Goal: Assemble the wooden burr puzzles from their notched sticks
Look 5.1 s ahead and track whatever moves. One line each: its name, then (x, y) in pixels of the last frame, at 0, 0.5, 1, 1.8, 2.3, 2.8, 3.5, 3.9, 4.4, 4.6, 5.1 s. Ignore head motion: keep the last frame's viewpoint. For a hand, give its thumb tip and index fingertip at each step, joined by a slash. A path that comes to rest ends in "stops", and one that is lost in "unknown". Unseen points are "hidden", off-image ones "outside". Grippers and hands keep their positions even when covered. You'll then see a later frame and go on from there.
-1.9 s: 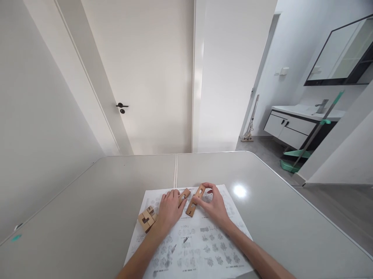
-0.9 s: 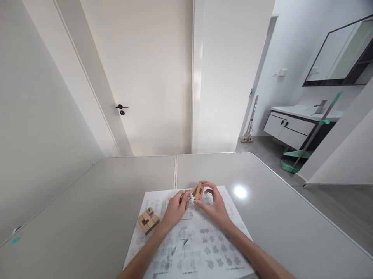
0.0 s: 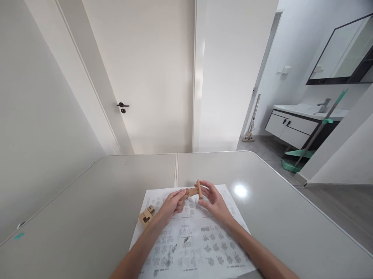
reddish wooden slat with a closed slot: (199, 190) (198, 194) (197, 195) (194, 201) (198, 201) (198, 201) (198, 202) (197, 202) (192, 193) (177, 181) (177, 180)
reddish notched wooden slat: (192, 191) (191, 194) (192, 195) (197, 200) (199, 199) (198, 199) (198, 201) (198, 201) (192, 192) (177, 182) (177, 182)
left hand: (186, 190)/(184, 200) (185, 191)/(181, 203) (186, 191)/(180, 203) (193, 196)/(194, 207) (194, 197)/(192, 208) (194, 197)/(195, 208) (196, 199)/(200, 206) (196, 198)/(198, 207) (187, 190)/(190, 200) (175, 182)/(177, 190) (177, 184)/(181, 186)
right hand: (199, 201)/(200, 182) (198, 207)/(196, 184) (197, 209)/(196, 184) (196, 215)/(192, 187) (199, 216)/(192, 188) (199, 216)/(193, 188) (199, 217)/(193, 189) (199, 217)/(192, 189) (197, 216)/(196, 183) (195, 208)/(193, 190) (181, 210)/(184, 191)

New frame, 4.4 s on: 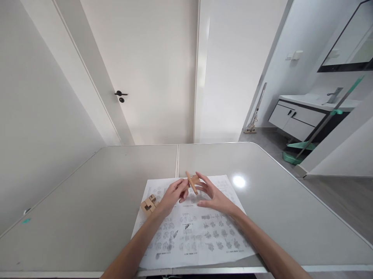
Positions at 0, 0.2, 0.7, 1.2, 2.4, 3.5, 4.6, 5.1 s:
reddish wooden slat with a closed slot: (192, 183) (177, 171) (177, 170) (179, 171) (182, 175) (183, 178) stops
reddish notched wooden slat: (192, 181) (177, 172) (177, 171) (180, 174) (182, 178) (185, 180) stops
reddish notched wooden slat: (186, 183) (186, 183) (183, 187) (199, 175) (197, 172) (189, 178) stops
left hand: (187, 180)/(190, 189) (175, 172)/(177, 179) (177, 173)/(181, 176) (180, 175)/(184, 178) (182, 177)/(187, 180) (184, 180)/(183, 188) (182, 178)/(186, 178) (184, 178)/(188, 177)
right hand: (197, 204)/(196, 173) (195, 197)/(193, 180) (181, 199)/(183, 181) (195, 180)/(200, 169) (199, 173)/(196, 177) (196, 178)/(190, 177) (191, 181)/(187, 185) (191, 181)/(189, 186)

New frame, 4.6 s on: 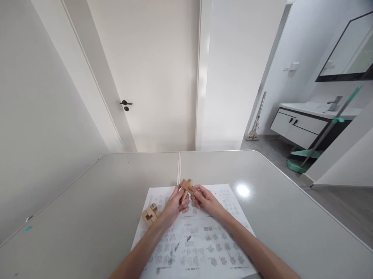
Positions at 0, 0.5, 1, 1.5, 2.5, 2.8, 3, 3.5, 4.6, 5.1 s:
reddish wooden slat with a closed slot: (186, 187) (187, 187) (182, 192) (189, 186) (220, 179) stops
reddish notched wooden slat: (187, 189) (189, 190) (186, 194) (189, 186) (220, 179) stops
reddish notched wooden slat: (191, 188) (191, 189) (184, 196) (190, 188) (220, 180) stops
pale notched wooden block: (146, 218) (146, 218) (146, 218) (146, 218) (146, 218) (148, 216) (152, 213) (173, 202) (183, 196) (183, 195)
pale notched wooden block: (154, 208) (154, 208) (154, 208) (154, 208) (154, 208) (155, 208) (158, 205) (179, 196) (177, 193) (182, 194)
pale notched wooden block: (153, 219) (153, 219) (153, 219) (153, 219) (155, 219) (155, 218) (158, 215) (179, 205) (183, 205) (183, 205)
left hand: (185, 187)/(189, 186) (187, 187)/(191, 186) (174, 185)/(183, 186) (171, 183)/(182, 185) (165, 207)/(162, 192) (158, 220)/(150, 203) (160, 215)/(154, 204) (183, 208)/(180, 196) (182, 205)/(180, 186) (188, 210)/(185, 190)
right hand: (194, 191)/(190, 194) (194, 190)/(192, 195) (189, 198)/(189, 207) (196, 188)/(194, 197) (211, 178)/(213, 183) (201, 184)/(202, 184) (199, 186)/(200, 186) (191, 196)/(191, 198) (190, 196)/(184, 195) (189, 197)/(187, 197)

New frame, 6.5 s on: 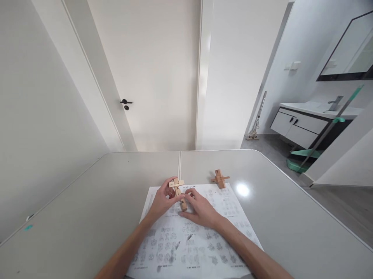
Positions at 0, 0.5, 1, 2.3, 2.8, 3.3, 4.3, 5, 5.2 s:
pale notched wooden block: (176, 184) (179, 186) (181, 187) (183, 191) (183, 193) (181, 193) (203, 181) (208, 180) (208, 180)
pale notched wooden block: (177, 188) (179, 190) (181, 191) (183, 196) (183, 198) (183, 196) (205, 182) (208, 181) (208, 181)
pale notched wooden block: (184, 205) (188, 201) (193, 192) (190, 192) (188, 195) (184, 197) (206, 182) (209, 181) (209, 181)
left hand: (183, 195)/(179, 179) (185, 197)/(180, 181) (187, 198)/(181, 182) (189, 203)/(182, 186) (190, 205)/(186, 188) (190, 205)/(185, 187) (179, 189)/(178, 183) (166, 188)/(167, 185) (166, 188)/(167, 187)
right hand: (182, 213)/(180, 198) (185, 204)/(190, 207) (193, 189)/(194, 191) (188, 195)/(190, 191) (188, 198)/(188, 195) (192, 193)/(189, 190) (202, 181)/(203, 187) (191, 192)/(194, 200) (191, 192)/(194, 199)

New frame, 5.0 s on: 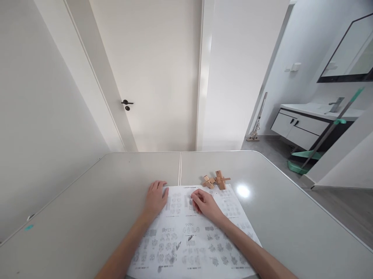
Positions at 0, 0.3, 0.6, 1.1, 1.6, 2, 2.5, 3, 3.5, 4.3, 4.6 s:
reddish wooden slat with a closed slot: (220, 180) (220, 180) (220, 180) (221, 177) (197, 182) (185, 194) (186, 195) (187, 197) (189, 191) stops
reddish notched wooden slat: (220, 180) (220, 180) (220, 180) (222, 178) (197, 183) (185, 196) (185, 196) (184, 198) (187, 191) stops
reddish notched wooden slat: (220, 181) (220, 181) (220, 181) (220, 177) (196, 185) (185, 198) (187, 198) (188, 200) (188, 198) (162, 189) (161, 189)
left hand: (167, 189)/(168, 186) (166, 188)/(168, 187) (169, 189)/(172, 187) (173, 190)/(176, 192) (182, 195)/(182, 188) (188, 208)/(190, 188) (188, 208)/(185, 185) (190, 211)/(187, 185) (191, 205)/(191, 200) (166, 186)/(165, 190) (167, 185)/(166, 187)
right hand: (192, 193)/(195, 200) (192, 193)/(195, 200) (204, 180)/(203, 189) (219, 174)/(215, 183) (195, 191)/(197, 203) (188, 205)/(196, 215) (194, 189)/(197, 201) (193, 192)/(195, 203) (194, 188)/(195, 199) stops

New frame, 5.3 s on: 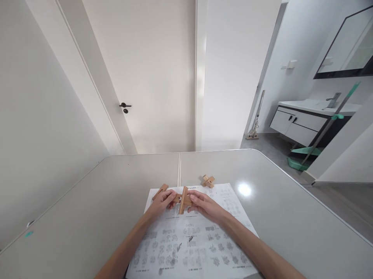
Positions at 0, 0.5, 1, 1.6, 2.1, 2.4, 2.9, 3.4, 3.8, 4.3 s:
reddish wooden slat with a closed slot: (184, 200) (192, 199) (192, 197) (194, 194) (193, 195) (197, 190) (190, 196) (186, 196) (159, 186) (157, 190)
reddish notched wooden slat: (181, 199) (183, 197) (182, 195) (184, 194) (183, 194) (179, 188) (185, 191) (181, 190) (155, 183) (153, 186)
left hand: (177, 193)/(175, 204) (178, 192)/(176, 204) (178, 191)/(176, 202) (179, 191)/(178, 204) (178, 190)/(178, 202) (174, 187)/(175, 197) (185, 196)/(181, 200) (182, 196)/(174, 200) (158, 187)/(152, 190) (154, 189)/(149, 194)
right hand: (192, 196)/(184, 196) (193, 193)/(190, 194) (194, 192)/(189, 192) (195, 190)/(191, 191) (195, 189)/(191, 189) (199, 187)/(196, 188) (192, 190)/(193, 189) (191, 193)/(193, 190) (191, 195)/(194, 193) (190, 197)/(192, 194)

